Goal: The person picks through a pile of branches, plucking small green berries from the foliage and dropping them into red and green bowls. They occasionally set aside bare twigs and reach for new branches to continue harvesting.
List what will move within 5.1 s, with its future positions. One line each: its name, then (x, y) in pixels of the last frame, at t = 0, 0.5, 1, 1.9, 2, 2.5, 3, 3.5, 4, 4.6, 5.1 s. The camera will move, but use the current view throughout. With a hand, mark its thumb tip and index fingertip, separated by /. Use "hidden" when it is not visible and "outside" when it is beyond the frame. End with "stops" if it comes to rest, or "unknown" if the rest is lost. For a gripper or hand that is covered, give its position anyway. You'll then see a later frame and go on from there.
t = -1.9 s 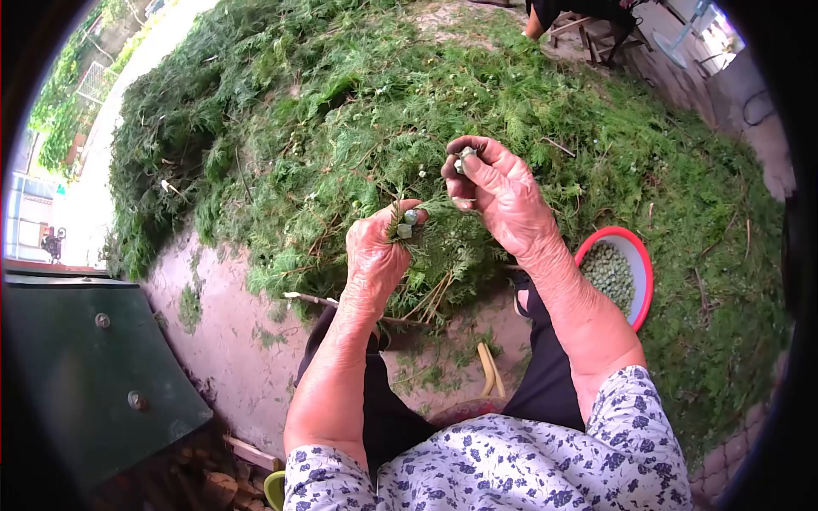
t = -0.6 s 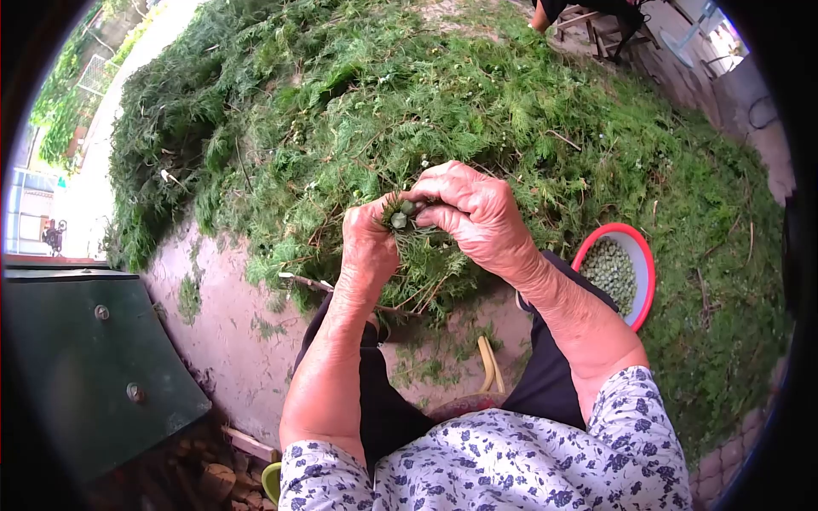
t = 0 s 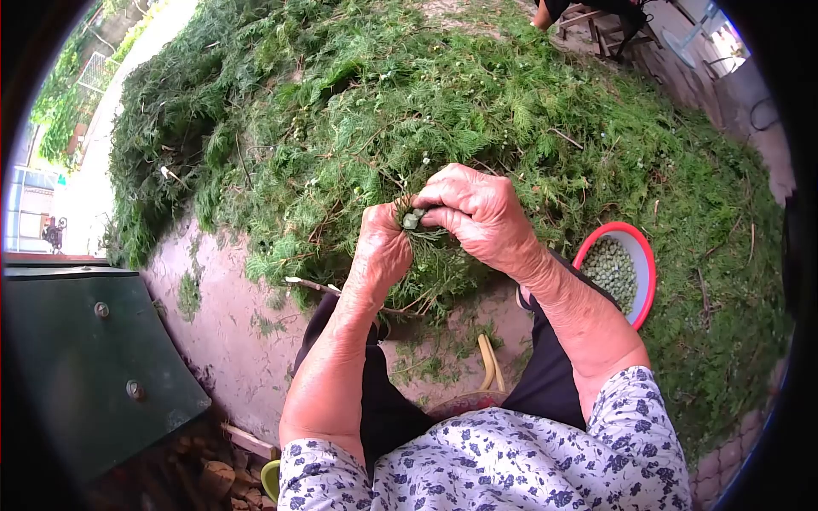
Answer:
forked cypress branch with long woody stem: (428, 262) (429, 261) (429, 270) (428, 252) (426, 254) (428, 254) (417, 238) (438, 238) (434, 243) stops
handful of small green berries: hidden (445, 188) (446, 184) (446, 177) (437, 186) (456, 174) (430, 218) hidden hidden hidden hidden
left hand: (432, 217)/(439, 210) (430, 210)/(435, 203) (422, 208)/(427, 202) (421, 192)/(420, 188) (424, 193)/(421, 191) (398, 190)/(398, 189) (375, 185)/(378, 185) (419, 215)/(415, 199) (421, 209)/(419, 179) (449, 205)/(447, 213) (436, 196)/(432, 192)
right hand: (429, 222)/(420, 202) (441, 194)/(435, 180) (415, 225)/(417, 205) (453, 177)/(447, 169) (442, 187)/(439, 178) (468, 168)/(459, 165) (441, 214)/(435, 208) (464, 169)/(460, 176) (456, 196)/(454, 189) (447, 177)/(446, 161) (460, 165)/(457, 171)

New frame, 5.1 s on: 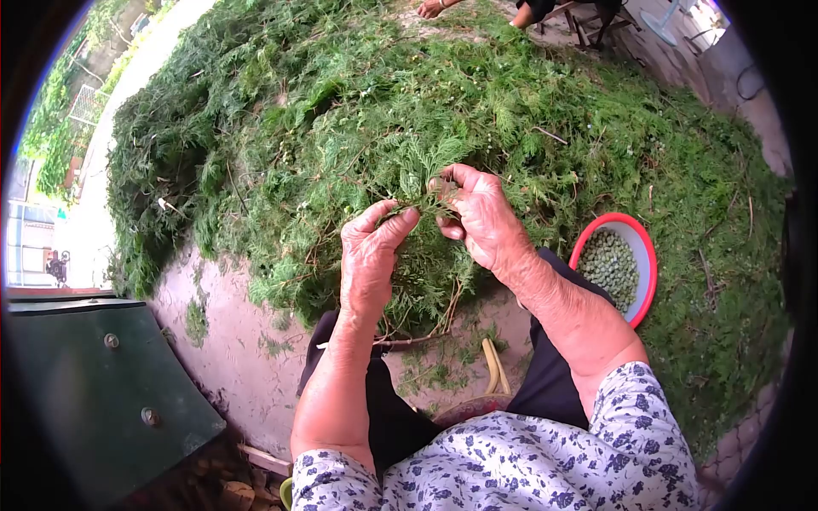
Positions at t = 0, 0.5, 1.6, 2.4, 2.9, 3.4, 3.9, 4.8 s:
forked cypress branch with long woody stem: (419, 262) (420, 259) (426, 261) (428, 270) (410, 265) (408, 271) (406, 273) (401, 350)
handful of small green berries: hidden hidden hidden hidden (459, 200) (439, 222) (434, 236) hidden
left hand: (412, 214)/(409, 210) (392, 218)/(397, 213) (403, 223)/(404, 219) (405, 228)/(410, 216) (360, 206)/(352, 191) (400, 212)/(398, 206) (385, 204)/(381, 204) (249, 294)/(277, 318)
right hand: (433, 181)/(431, 186) (442, 181)/(436, 172) (439, 177)/(439, 174) (419, 207)/(410, 199) (449, 165)/(437, 168) (424, 188)/(411, 192) (412, 210)/(404, 212) (669, 254)/(666, 245)

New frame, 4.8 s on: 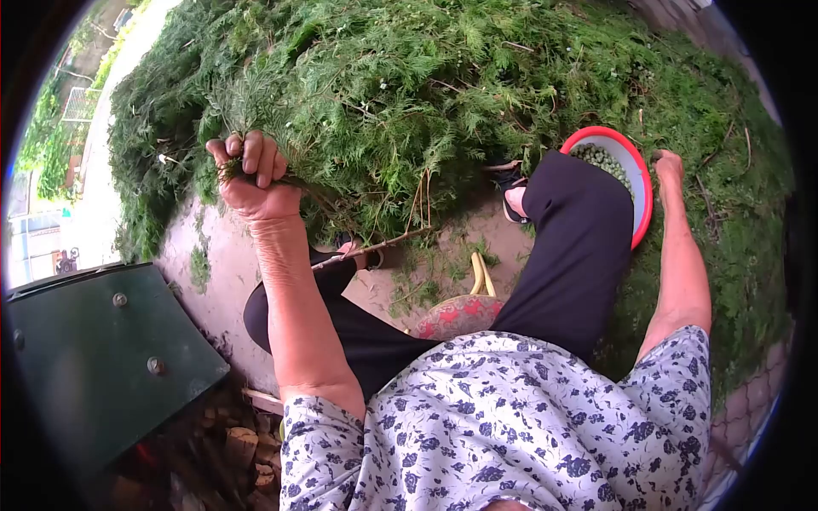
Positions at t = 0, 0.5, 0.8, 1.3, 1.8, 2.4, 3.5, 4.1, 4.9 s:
forked cypress branch with long woody stem: (345, 192) (396, 232) (379, 201) (408, 147) (389, 227) (395, 263) (418, 259) (419, 257) (447, 250)
left hand: (214, 140)/(232, 152) (250, 201)/(277, 225) (221, 220)/(267, 244) (409, 184)/(369, 153) (376, 202)/(385, 194) (414, 249)/(404, 237) (406, 243)/(409, 255) (427, 248)/(424, 246) (459, 246)/(448, 235)
right hand: (657, 158)/(653, 152) (426, 184)/(458, 166) (439, 186)/(440, 187) (450, 129)/(455, 117) (418, 263)/(426, 224) (417, 237)/(411, 223) (471, 220)/(464, 207) (451, 226)/(445, 220) (486, 203)/(480, 204)

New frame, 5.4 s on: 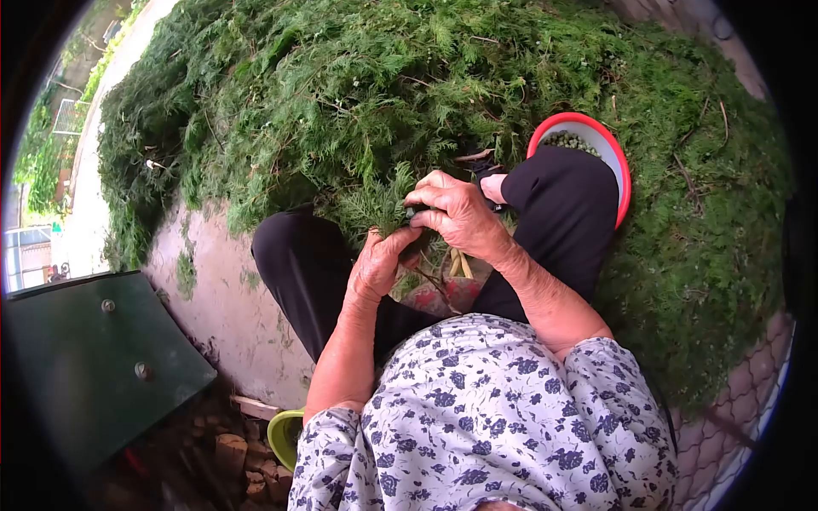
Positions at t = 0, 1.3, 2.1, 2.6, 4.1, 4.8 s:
forked cypress branch with long woody stem: (403, 230) (404, 235) (409, 238) (418, 244) (336, 145) (343, 170)
left hand: (414, 228)/(417, 218) (389, 226)/(398, 218) (398, 233)/(398, 218) (409, 234)/(408, 216) (220, 142)/(250, 130) (202, 170)/(211, 167)
right hand: (417, 219)/(409, 200) (407, 215)/(408, 198) (416, 196)/(413, 187) (414, 201)/(413, 205) (439, 172)/(435, 164) (442, 140)/(444, 135)

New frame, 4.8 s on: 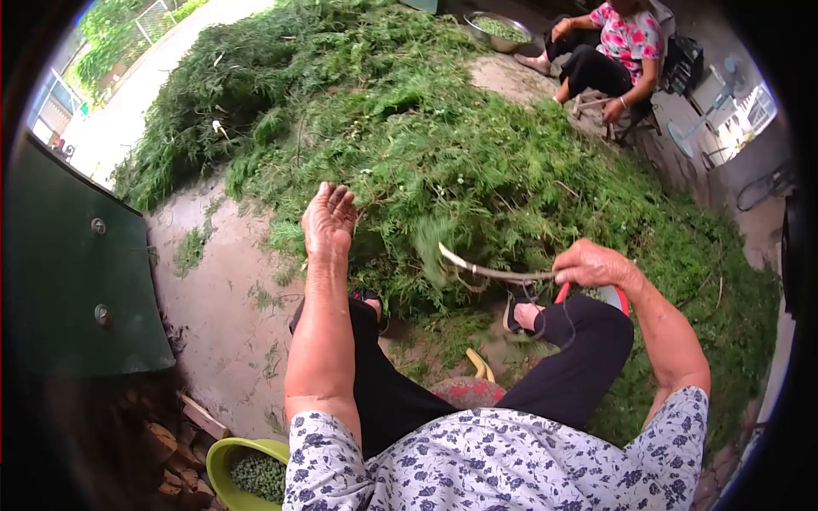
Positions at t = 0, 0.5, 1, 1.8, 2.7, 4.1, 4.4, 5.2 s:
small green cypress sprig: hidden hidden hidden (443, 329) (456, 200) (476, 193) (485, 204) (478, 198)
few small green berries: hidden hidden hidden hidden (453, 195) hidden (503, 215) hidden
left hand: (323, 183)/(331, 186) (298, 182)/(303, 185) (326, 168)/(335, 167) (378, 160)/(384, 161) (464, 211)/(462, 225) (478, 218)/(482, 216) (489, 218)/(491, 214) (478, 200)/(472, 200)
right hand: (559, 281)/(557, 276) outside (492, 273)/(490, 276) (447, 314)/(452, 312) (520, 207)/(510, 205) (480, 199)/(484, 192) (507, 198)/(497, 209) (602, 243)/(598, 236)

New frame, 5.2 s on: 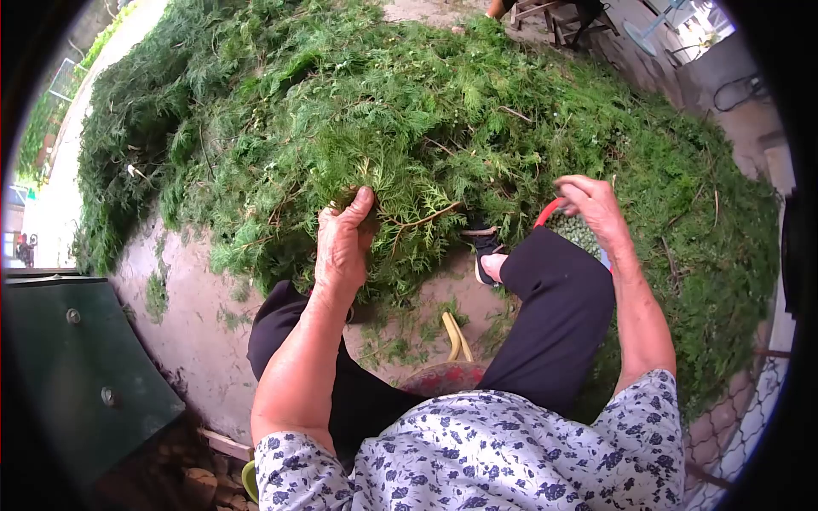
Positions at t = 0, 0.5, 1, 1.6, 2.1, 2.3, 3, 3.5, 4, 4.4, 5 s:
small green cypress sprig: (371, 185) (403, 262) hidden hidden hidden hidden hidden hidden hidden hidden hidden
leafy cypress branch with berries: hidden (343, 152) (343, 152) (343, 152) (337, 155) (346, 176) (380, 154) (345, 151) (355, 159) (357, 158) (359, 153)
few small green berries: hidden hidden hidden hidden hidden hidden hidden (358, 127) (371, 148) (371, 148) (410, 115)
left hand: (369, 190)/(366, 188) (260, 187)/(254, 180) (204, 204)/(204, 201) (203, 203)/(207, 196) (289, 168)/(284, 152) (296, 163)/(270, 147) (384, 211)/(379, 190) (363, 154)/(349, 152) (367, 162)/(363, 151) (370, 162)/(369, 155) (367, 154)/(366, 151)
right hand: (565, 193)/(559, 182) (448, 277)/(450, 272) (232, 42)/(239, 23) (366, 185)/(373, 167) (370, 187)/(373, 170) (389, 205)/(390, 193) (382, 167)/(376, 179) (355, 215)/(361, 215) (387, 137)/(378, 127) (379, 157)/(368, 137) (415, 103)/(403, 106)

